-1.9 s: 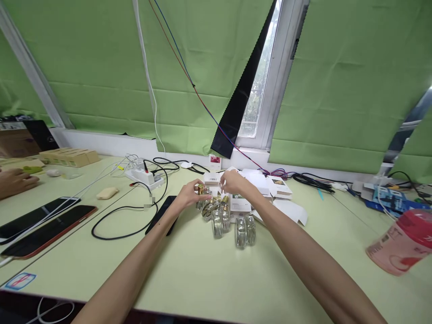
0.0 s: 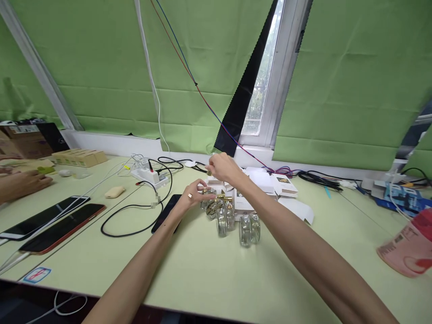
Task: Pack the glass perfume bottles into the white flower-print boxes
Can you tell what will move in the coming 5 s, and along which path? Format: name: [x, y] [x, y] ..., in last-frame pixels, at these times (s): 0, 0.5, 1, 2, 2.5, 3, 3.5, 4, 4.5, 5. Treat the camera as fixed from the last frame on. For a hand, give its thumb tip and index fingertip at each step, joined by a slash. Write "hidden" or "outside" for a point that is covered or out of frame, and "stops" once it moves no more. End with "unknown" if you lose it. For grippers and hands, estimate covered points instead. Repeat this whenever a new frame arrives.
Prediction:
glass perfume bottle: [255, 229] [255, 229] [255, 229] [255, 229] [252, 225] [249, 221] [248, 220] [256, 228] [262, 226] [262, 226]
glass perfume bottle: [245, 231] [245, 231] [245, 231] [245, 231] [247, 226] [241, 221] [237, 218] [246, 226] [253, 225] [253, 225]
glass perfume bottle: [221, 222] [221, 222] [221, 222] [221, 222] [221, 222] [221, 222] [224, 223] [228, 218] [239, 217] [239, 217]
glass perfume bottle: [230, 216] [230, 216] [230, 216] [230, 216] [230, 216] [233, 217] [234, 215] [237, 219] [245, 218] [245, 218]
glass perfume bottle: [212, 209] [212, 209] [212, 209] [212, 209] [212, 209] [213, 209] [218, 213] [220, 214] [230, 212] [230, 212]
glass perfume bottle: [205, 191] [206, 191] [207, 192] [207, 191] [208, 192] [206, 199] [212, 208] [213, 212] [215, 209] [220, 213]
glass perfume bottle: [205, 203] [205, 203] [205, 203] [205, 203] [202, 205] [199, 207] [200, 207] [201, 209] stops
plain white open-flap box: [291, 213] [291, 213] [291, 213] [274, 216] [286, 219] stops
left hand: [216, 197]/[206, 189] [217, 198]/[208, 190] [217, 197]/[209, 190] [217, 195]/[212, 186] [217, 194]/[211, 186] [212, 200]/[209, 193] [217, 208]/[211, 195] [225, 223]/[212, 193] [231, 216]/[213, 192] [201, 176]/[200, 179]
right hand: [208, 169]/[211, 172] [217, 200]/[221, 202] [249, 267]/[252, 272] [274, 222]/[274, 225] [240, 230]/[239, 204] [233, 228]/[234, 206] [235, 227]/[236, 203] [250, 212]/[251, 194] [304, 192]/[300, 194] [299, 193]/[297, 192]

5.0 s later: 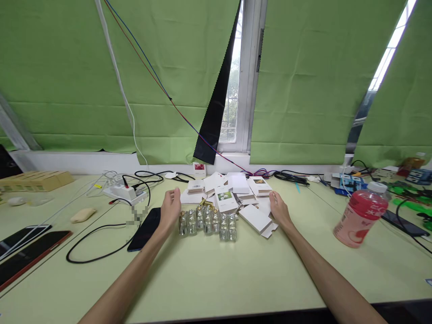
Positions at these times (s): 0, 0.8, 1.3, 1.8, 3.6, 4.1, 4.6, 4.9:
left hand: [179, 188]/[179, 191] [176, 184]/[187, 187] [184, 188]/[180, 187] [182, 189]/[179, 189] [186, 216]/[188, 207] [185, 214]/[187, 206] [185, 208]/[188, 206] [191, 195]/[193, 202]
right hand: [271, 193]/[271, 191] [272, 195]/[269, 194] [252, 200]/[248, 198] [261, 195]/[253, 195] [281, 201]/[278, 202] [281, 200]/[278, 201] [282, 199]/[278, 200] [275, 194]/[273, 192]

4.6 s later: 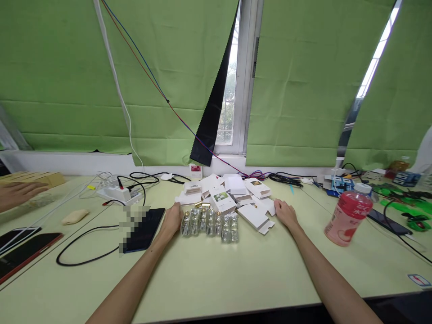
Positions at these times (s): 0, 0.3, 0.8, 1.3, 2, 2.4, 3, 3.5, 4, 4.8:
white box with yellow flower print: [258, 188] [258, 188] [256, 186] [256, 188] [258, 185] [237, 181] [225, 187] [220, 191] [222, 193] [232, 190]
left hand: [181, 210]/[183, 207] [187, 197]/[189, 204] [189, 196]/[190, 208] [191, 198]/[192, 208] [190, 197]/[192, 209] [191, 197]/[193, 200] [226, 199]/[222, 182] [218, 200]/[212, 182] [219, 200]/[215, 184] [225, 208]/[225, 191]
right hand: [276, 200]/[272, 201] [269, 195]/[268, 193] [259, 188]/[262, 182] [254, 193]/[261, 183] [258, 191]/[265, 183] [239, 193]/[247, 179] [228, 206]/[238, 187] [233, 208]/[236, 190] [237, 203]/[232, 189] [247, 196]/[242, 185]

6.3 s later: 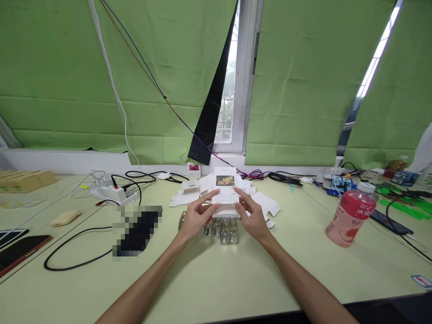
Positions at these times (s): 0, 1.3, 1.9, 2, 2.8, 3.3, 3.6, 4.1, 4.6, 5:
left hand: [220, 205]/[220, 191] [224, 213]/[221, 188] [223, 208]/[220, 189] stops
right hand: [236, 203]/[234, 188] [237, 202]/[235, 187] [235, 201]/[233, 188] [235, 202]/[233, 188] [231, 210]/[234, 187] stops

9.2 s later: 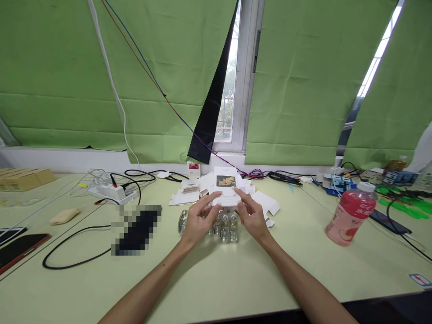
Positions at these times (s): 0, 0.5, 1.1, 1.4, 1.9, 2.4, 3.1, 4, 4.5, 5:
white box with yellow flower print: [226, 187] [226, 186] [235, 198] [236, 199] [236, 204] [245, 198] [253, 197] [251, 198] [238, 206] [229, 214]
glass perfume bottle: [234, 229] [234, 229] [234, 229] [234, 229] [234, 229] [234, 229] [234, 230] [235, 239] hidden hidden
left hand: [221, 205]/[222, 193] [218, 205]/[221, 192] [220, 209]/[220, 196] [220, 208]/[221, 196] [222, 210]/[223, 201] [230, 222]/[230, 208] [240, 240]/[234, 242] [240, 245]/[242, 249] [220, 228]/[224, 214] [230, 238]/[237, 220]
right hand: [238, 203]/[233, 189] [238, 202]/[235, 187] [246, 194]/[244, 186] [246, 196]/[241, 188] [244, 201]/[239, 194] [246, 198]/[250, 188] [241, 203]/[260, 189] [239, 203]/[258, 187] [227, 220]/[241, 195] [220, 235]/[228, 201]

